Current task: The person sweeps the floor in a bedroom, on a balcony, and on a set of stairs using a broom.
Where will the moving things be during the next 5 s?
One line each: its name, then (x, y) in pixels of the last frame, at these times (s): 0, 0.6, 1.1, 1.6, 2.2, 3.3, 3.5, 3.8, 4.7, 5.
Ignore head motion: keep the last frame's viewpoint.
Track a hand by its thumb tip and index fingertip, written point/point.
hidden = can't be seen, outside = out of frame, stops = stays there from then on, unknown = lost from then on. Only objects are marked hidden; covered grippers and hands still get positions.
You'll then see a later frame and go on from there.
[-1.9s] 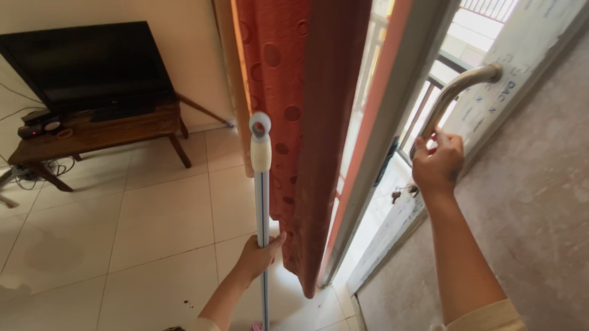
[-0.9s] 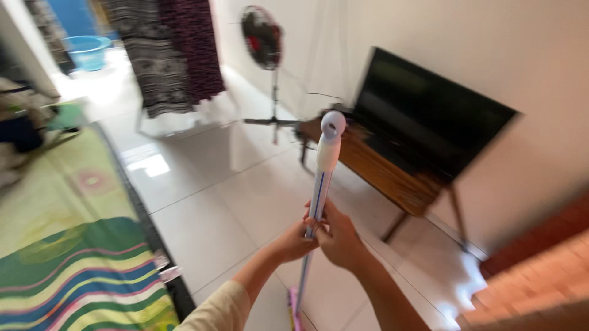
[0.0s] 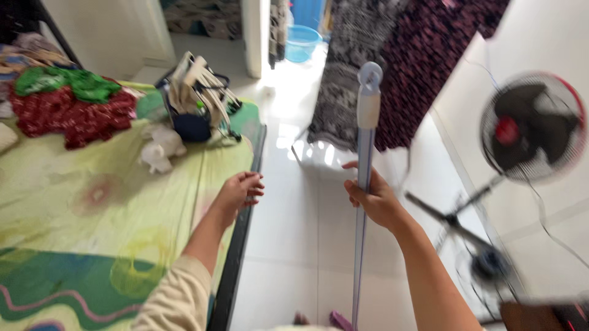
broom with light blue handle and purple bristles: (363, 188) (327, 126) (318, 98) (265, 95) (207, 86) (107, 90) (98, 96) (63, 129) (148, 165) (195, 200)
left hand: (260, 180)/(264, 183) (215, 179)/(220, 180) (212, 151)/(217, 152) (173, 170)/(177, 172) (162, 182)/(161, 186) (45, 226)/(45, 231) (30, 220)/(21, 225) (51, 198)/(39, 202) (169, 181)/(170, 186) (212, 208)/(208, 209)
right hand: (346, 184)/(344, 171) (311, 127)/(312, 111) (306, 104)/(307, 90) (257, 105)/(249, 94) (197, 90)/(193, 87) (102, 98)/(101, 97) (88, 103)/(93, 102) (64, 139)/(71, 137) (117, 115)/(125, 114) (176, 169)/(191, 165)

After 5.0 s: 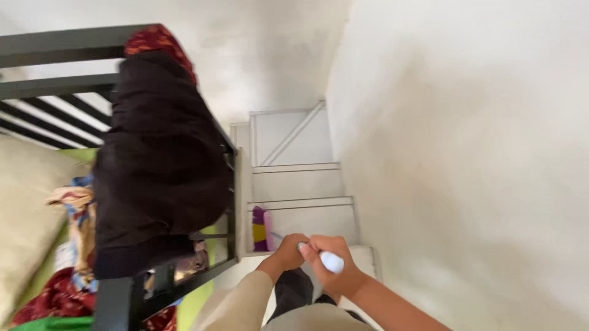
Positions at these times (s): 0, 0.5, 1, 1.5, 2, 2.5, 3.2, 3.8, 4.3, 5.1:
broom with light blue handle and purple bristles: (300, 246) (313, 222) (313, 218) (269, 178) (297, 224) (299, 225) (281, 210) (282, 180) (360, 185) (377, 233)
left hand: (312, 249)/(311, 244) (318, 227)/(312, 226) (331, 211)/(329, 211) (296, 167)/(276, 197) (297, 216)/(293, 224) (305, 221)/(293, 225) (293, 205)/(279, 216) (294, 169)/(280, 190) (371, 183)/(350, 192) (380, 237)/(365, 237)
right hand: (305, 243)/(318, 257) (332, 214)/(336, 229) (290, 209)/(312, 221) (210, 50)/(242, 77) (332, 192)/(344, 205) (343, 203)/(348, 230) (302, 148)/(319, 172) (288, 116)/(311, 139) (401, 144)/(417, 180) (462, 233)/(456, 268)

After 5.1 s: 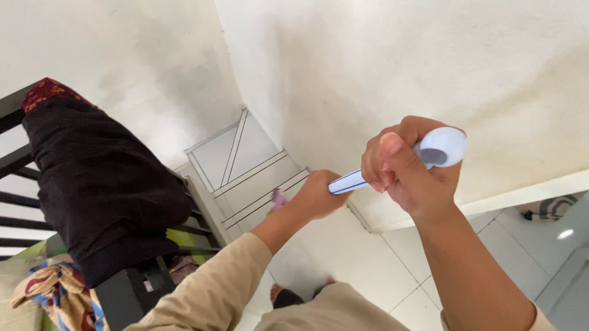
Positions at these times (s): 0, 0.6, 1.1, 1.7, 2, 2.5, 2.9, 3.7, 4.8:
broom with light blue handle and purple bristles: (342, 185) (290, 225) (299, 217) (298, 222) (281, 175) (281, 207) (248, 217) (283, 219) (246, 184)
left hand: (352, 191)/(340, 198) (303, 228)/(301, 223) (316, 224)/(305, 230) (324, 203)/(320, 203) (297, 174)/(290, 174) (291, 185)/(298, 188) (271, 213)/(261, 214) (303, 211)/(296, 212) (261, 190)/(254, 195)
right hand: (387, 137)/(400, 167) (289, 212)/(296, 219) (302, 194)/(322, 208) (283, 271)/(306, 265) (280, 170)/(283, 170) (262, 213)/(275, 211) (247, 189)/(257, 200) (281, 189)/(289, 198) (246, 160)/(263, 166)

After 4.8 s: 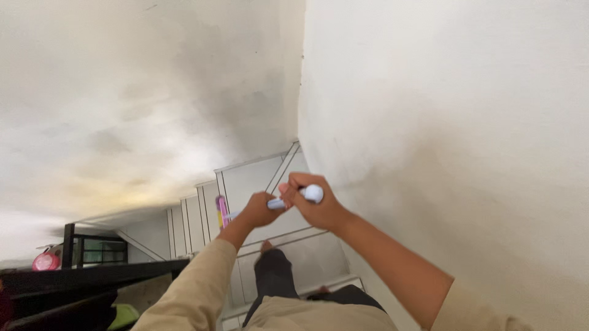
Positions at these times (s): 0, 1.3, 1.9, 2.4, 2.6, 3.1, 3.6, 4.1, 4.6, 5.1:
broom with light blue handle and purple bristles: (274, 204) (304, 187) (313, 192) (309, 175) (300, 175) (295, 130) (268, 168) (270, 199) (274, 164) (324, 195)
left hand: (288, 210)/(279, 212) (335, 204)/(335, 190) (331, 198)/(330, 190) (322, 180)/(314, 188) (316, 169)/(314, 163) (325, 130)/(311, 142) (285, 170)/(279, 180) (283, 204)/(278, 203) (291, 166)/(287, 165) (330, 183)/(328, 182)
right hand: (284, 187)/(300, 199) (285, 169)/(296, 182) (294, 149)/(309, 166) (292, 139)/(307, 153) (276, 143)/(296, 153) (252, 83)/(273, 89) (255, 134)/(268, 147) (248, 202)/(266, 197) (240, 139)/(263, 139) (307, 172)/(323, 175)

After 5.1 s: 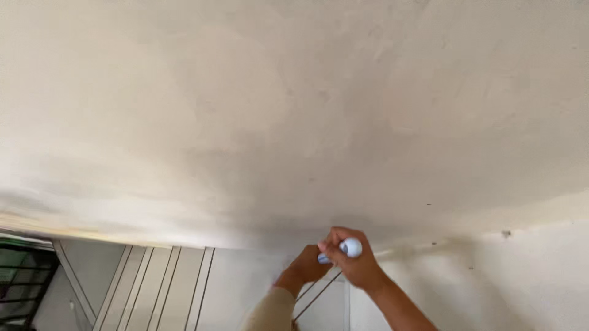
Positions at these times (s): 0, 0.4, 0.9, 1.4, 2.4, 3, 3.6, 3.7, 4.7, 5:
broom with light blue handle and purple bristles: (325, 258) (270, 246) (263, 209) (239, 272) (252, 230) (243, 223) (187, 286) (208, 286) (233, 259) (214, 261)
left hand: (334, 242)/(333, 238) (278, 243)/(279, 244) (283, 226)/(283, 216) (256, 257)/(254, 243) (268, 226)/(260, 237) (253, 220)/(253, 216) (203, 269)/(203, 275) (221, 272)/(222, 274) (246, 220)/(247, 223) (226, 212)/(229, 218)
right hand: (319, 234)/(336, 246) (260, 236)/(283, 242) (227, 210)/(258, 214) (208, 262)/(238, 259) (231, 204)/(255, 214) (225, 226)/(251, 226) (159, 265)/(181, 267) (177, 273)/(201, 271) (219, 282)/(232, 259) (200, 294)/(213, 261)

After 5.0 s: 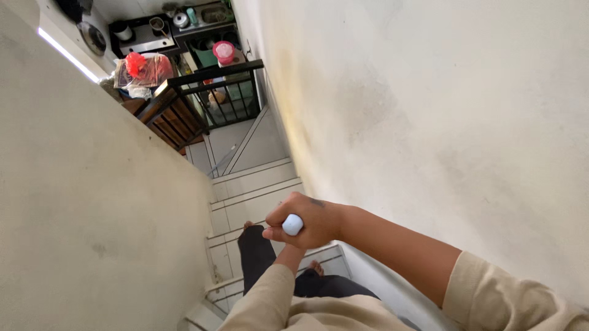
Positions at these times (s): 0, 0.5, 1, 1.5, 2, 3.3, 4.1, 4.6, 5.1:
broom with light blue handle and purple bristles: (292, 225) (294, 160) (261, 215) (297, 198) (293, 222) (303, 212) (274, 186) (305, 195) (305, 164)
left hand: (333, 207)/(329, 212) (310, 164)/(303, 177) (276, 215)/(274, 215) (308, 211)/(303, 207) (327, 229)/(328, 228) (320, 220)/(314, 219) (282, 199)/(276, 198) (331, 203)/(331, 201) (319, 175)/(315, 177)
right hand: (267, 237)/(298, 232) (248, 126)/(273, 141) (276, 195)/(275, 196) (312, 170)/(319, 190) (302, 218)/(320, 227) (298, 195)/(314, 208) (278, 160)/(284, 173) (284, 195)/(300, 199) (302, 165)/(306, 170)

